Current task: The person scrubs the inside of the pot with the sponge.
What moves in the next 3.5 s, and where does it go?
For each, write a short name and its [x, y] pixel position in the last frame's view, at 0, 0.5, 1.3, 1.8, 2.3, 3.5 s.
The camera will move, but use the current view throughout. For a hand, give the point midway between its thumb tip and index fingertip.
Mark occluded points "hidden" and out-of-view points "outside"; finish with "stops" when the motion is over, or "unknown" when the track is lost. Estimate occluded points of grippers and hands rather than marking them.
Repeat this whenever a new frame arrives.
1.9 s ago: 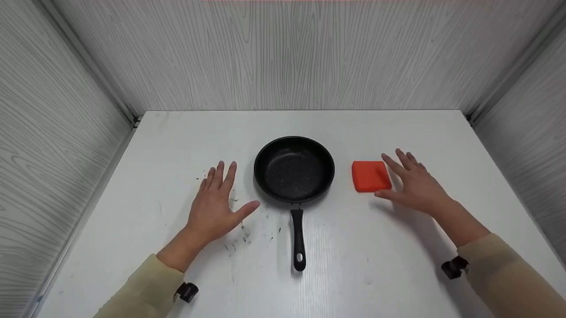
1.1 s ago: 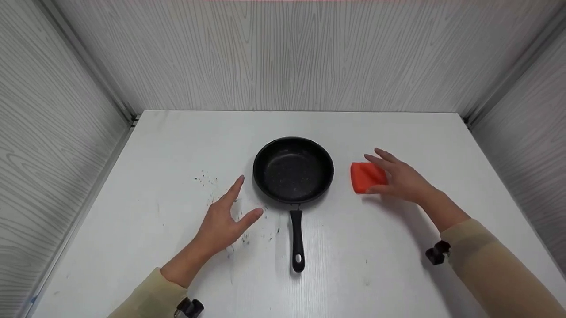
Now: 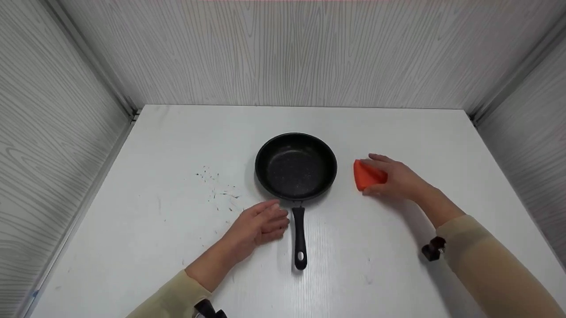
orange sponge: [371, 175] [370, 175] [367, 174] [364, 163] [351, 153] [316, 173]
left hand: [276, 201] [293, 207] [298, 209] stops
right hand: [358, 172] [358, 172] [356, 170] [355, 159] [339, 150] [306, 172]

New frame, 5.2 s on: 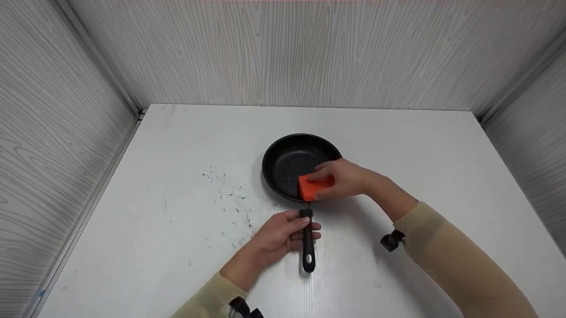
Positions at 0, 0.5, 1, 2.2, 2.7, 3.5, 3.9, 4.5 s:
orange sponge: [316, 187] [309, 190] [299, 189] [283, 177] [282, 173] [282, 168] [282, 166] [287, 151]
right hand: [306, 184] [300, 187] [289, 186] [273, 174] [272, 170] [273, 167] [274, 167] [276, 154]

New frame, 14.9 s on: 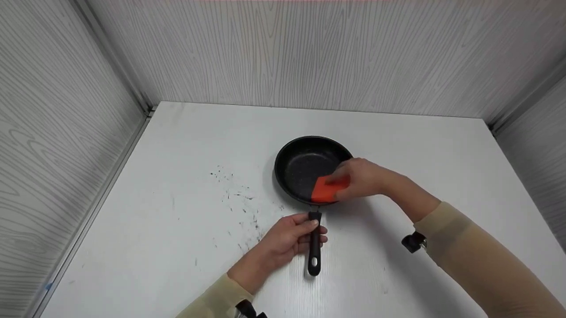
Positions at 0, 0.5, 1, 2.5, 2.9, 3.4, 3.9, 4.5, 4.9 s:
orange sponge: [330, 189] [327, 189] [320, 190] [300, 183] [296, 180] [289, 178] [286, 173] [285, 170] [286, 166]
right hand: [327, 185] [323, 185] [317, 187] [296, 181] [292, 180] [283, 176] [281, 171] [281, 168] [281, 166]

